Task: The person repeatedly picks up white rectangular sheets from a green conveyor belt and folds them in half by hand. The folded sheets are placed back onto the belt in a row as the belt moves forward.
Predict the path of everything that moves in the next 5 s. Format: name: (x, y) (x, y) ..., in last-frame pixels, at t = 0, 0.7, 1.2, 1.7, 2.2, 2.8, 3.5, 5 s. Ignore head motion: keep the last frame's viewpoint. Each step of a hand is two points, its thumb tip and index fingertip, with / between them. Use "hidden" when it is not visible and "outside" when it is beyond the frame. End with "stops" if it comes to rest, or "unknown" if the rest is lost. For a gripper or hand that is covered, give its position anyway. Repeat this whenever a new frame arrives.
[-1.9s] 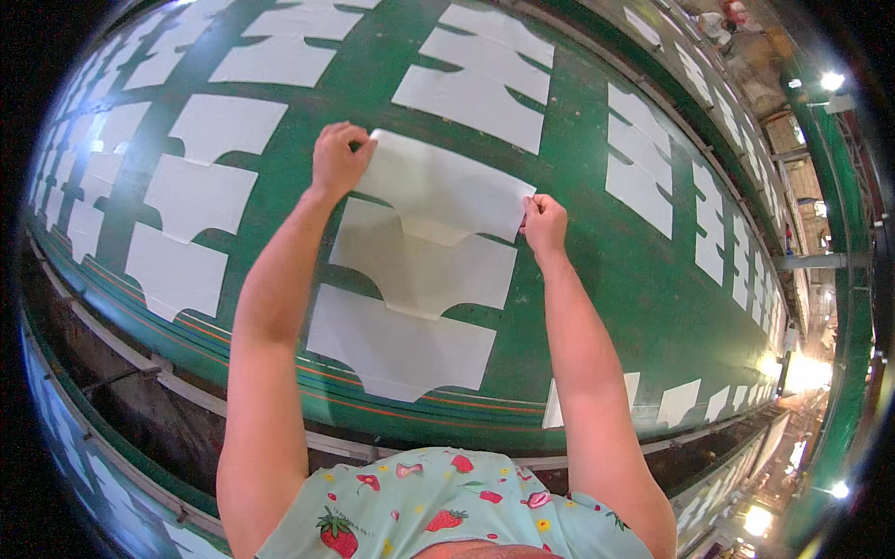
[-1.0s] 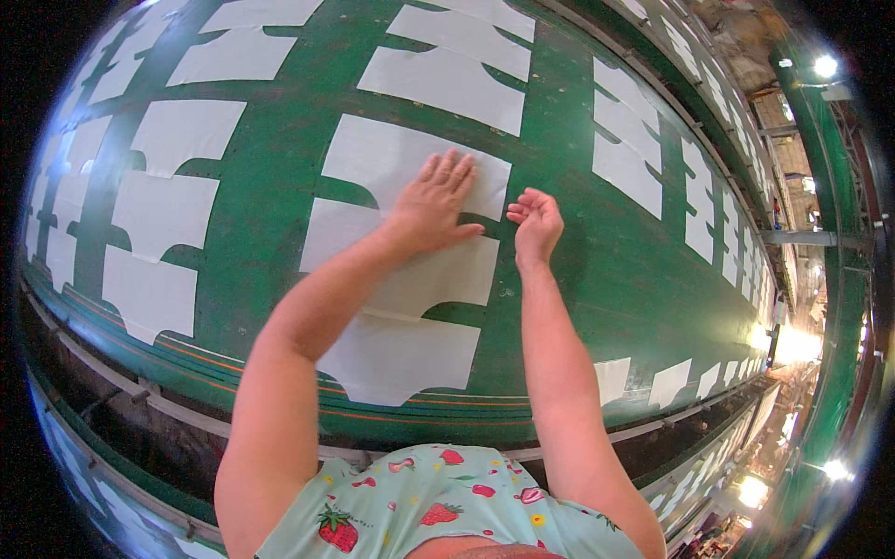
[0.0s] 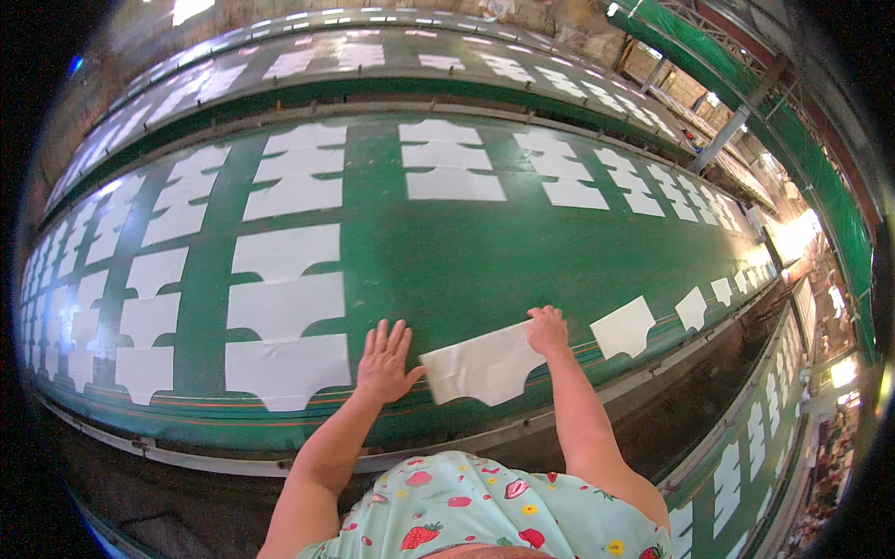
white fabric sheet stack: (482, 366) (485, 365) (485, 406) (580, 327) (603, 315) (595, 321) (597, 312) (597, 312)
white fabric sheet: hidden hidden hidden hidden hidden hidden (628, 349) (493, 339)
left hand: (423, 367)/(406, 329) (424, 371)/(394, 345) (442, 387)/(446, 366) (522, 332)/(521, 326) (570, 332)/(567, 309) (593, 351)/(590, 324) (597, 352)/(601, 339) (419, 330)/(414, 331)
right hand: (530, 324)/(531, 314) (517, 342)/(521, 333) (493, 420)/(484, 410) (605, 300)/(602, 296) (624, 287)/(624, 279) (609, 290)/(610, 292) (634, 355)/(635, 349) (538, 331)/(537, 317)

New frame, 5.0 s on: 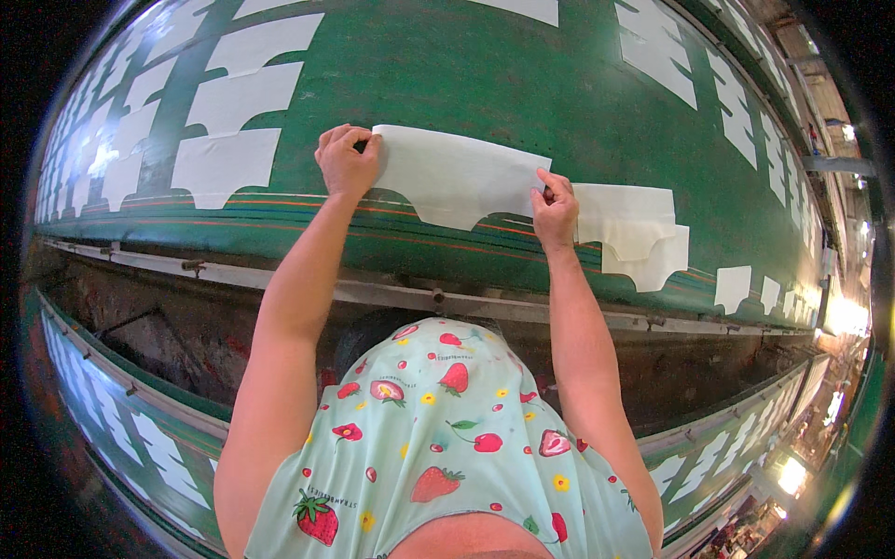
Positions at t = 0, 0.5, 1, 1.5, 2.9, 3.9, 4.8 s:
white fabric sheet: hidden hidden hidden hidden (624, 243) (464, 178) (465, 103)
left hand: (375, 137)/(369, 137) (377, 139)/(351, 108) (494, 210)/(481, 152) (542, 228)/(538, 169) (612, 194)/(611, 194) (371, 138)/(371, 140) (387, 71)/(383, 69)
right hand: (532, 191)/(537, 173) (531, 187)/(537, 177) (536, 178)/(537, 172) (582, 187)/(573, 176) (621, 207)/(619, 197) (543, 181)/(544, 175) (542, 112)/(543, 122)

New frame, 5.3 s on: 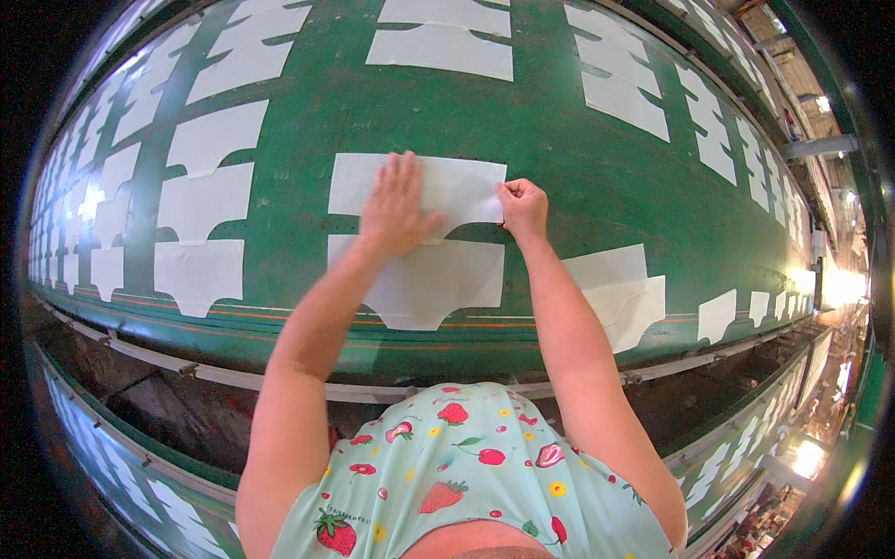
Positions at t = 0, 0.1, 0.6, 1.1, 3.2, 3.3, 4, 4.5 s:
white fabric sheet stack: (608, 273) (608, 273) (608, 273) (586, 273) (512, 279) (509, 276) (425, 158) (426, 127)
left hand: (441, 211)/(414, 160) (473, 225)/(450, 170) (506, 222)/(490, 173) (554, 273)/(542, 230) (409, 253)/(412, 260) (403, 250)/(407, 257) (342, 138)/(336, 138) (342, 112)/(338, 113)
right hand: (497, 185)/(499, 193) (496, 184)/(499, 191) (563, 198)/(559, 198) (613, 245)/(622, 244) (571, 253)/(570, 248) (564, 250)/(562, 246) (505, 146)/(503, 151) (505, 118)/(504, 130)

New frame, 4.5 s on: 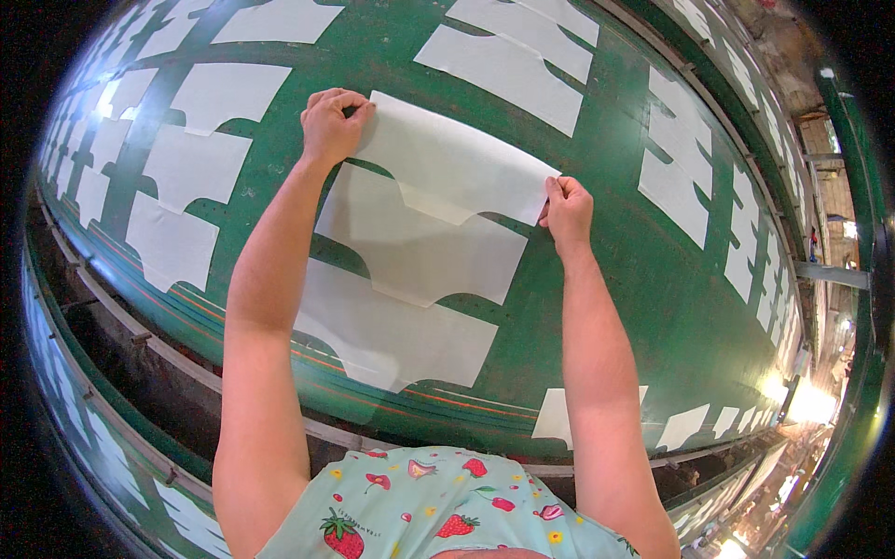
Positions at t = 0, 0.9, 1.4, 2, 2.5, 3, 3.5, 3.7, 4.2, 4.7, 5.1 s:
white fabric sheet stack: (585, 416) (585, 416) (585, 416) (586, 412) (596, 410) (599, 418) (619, 438) (657, 434) (680, 421) (685, 404) (684, 405)
left hand: (370, 108)/(365, 107) (500, 184)/(486, 129) (576, 340)/(589, 290) (565, 364)/(577, 322) (572, 383)/(571, 353) (579, 391)/(580, 359) (580, 387)/(583, 382) (624, 393)/(623, 386) (658, 399)/(658, 389) (661, 425)/(676, 407) (663, 427)/(677, 407)
right hand: (550, 177)/(543, 189) (552, 171)/(547, 180) (632, 316)/(626, 311) (624, 385)/(631, 378) (623, 389)/(630, 379) (617, 392)/(623, 384) (636, 437)/(643, 428) (674, 421)/(679, 415) (702, 399)/(705, 393) (696, 380)/(699, 378) (699, 379)/(698, 379)

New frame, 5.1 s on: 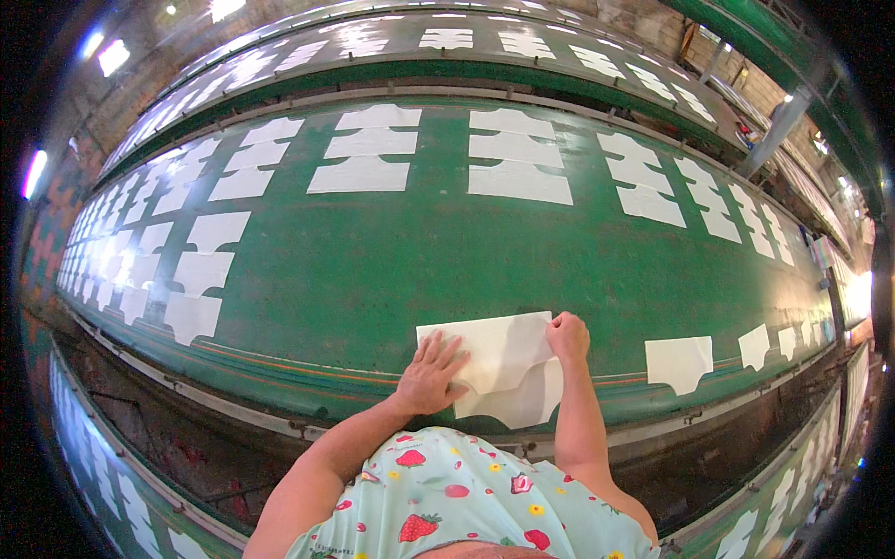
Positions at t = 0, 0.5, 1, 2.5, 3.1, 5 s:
white fabric sheet: hidden hidden hidden (311, 410) (318, 344) (319, 341)
left hand: (466, 389)/(467, 354) (464, 386)/(465, 352) (458, 375)/(452, 343) (257, 376)/(258, 375) (272, 316)/(271, 315) (275, 313)/(273, 312)
right hand: (554, 323)/(555, 325) (565, 323)/(566, 324) (550, 317)/(552, 318) (386, 416)/(388, 413) (388, 343)/(386, 332) (390, 342)/(392, 331)

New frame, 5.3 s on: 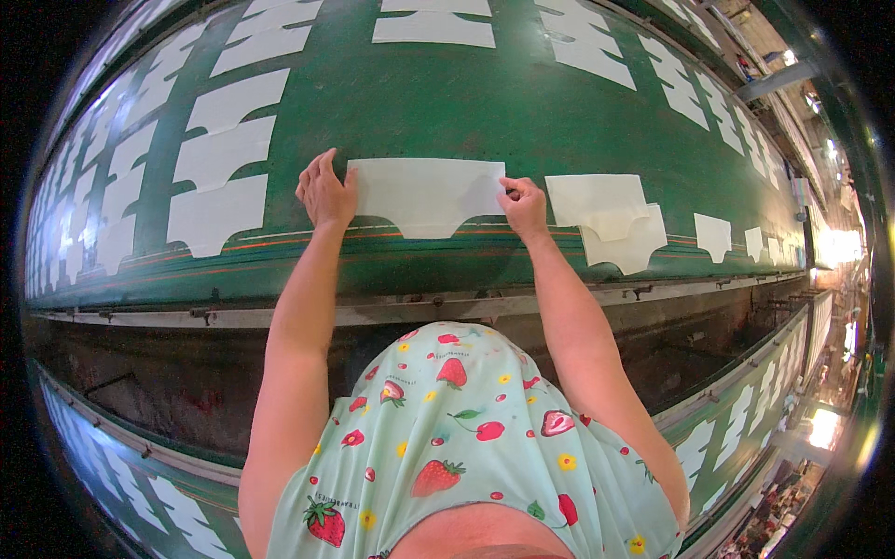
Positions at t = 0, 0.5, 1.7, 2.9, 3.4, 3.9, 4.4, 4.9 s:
white fabric sheet stack: (598, 203) (598, 203) (598, 203) (598, 203) (598, 203) (598, 203) (598, 203) (580, 205)
white fabric sheet: hidden hidden (573, 216) (432, 138) (427, 130) (431, 131) (427, 128) (422, 128)
left hand: (349, 168)/(331, 152) (494, 226)/(474, 177) (566, 201)/(563, 199) (367, 122)/(362, 121) (358, 111)/(356, 109) (356, 112)/(354, 104) (485, 152)/(461, 112) (519, 146)/(498, 111)
right hand: (499, 194)/(501, 181) (496, 189)/(494, 178) (559, 200)/(551, 186) (502, 129)/(502, 135) (506, 121)/(507, 126) (502, 122)/(506, 127) (498, 120)/(496, 123) (630, 187)/(638, 190)

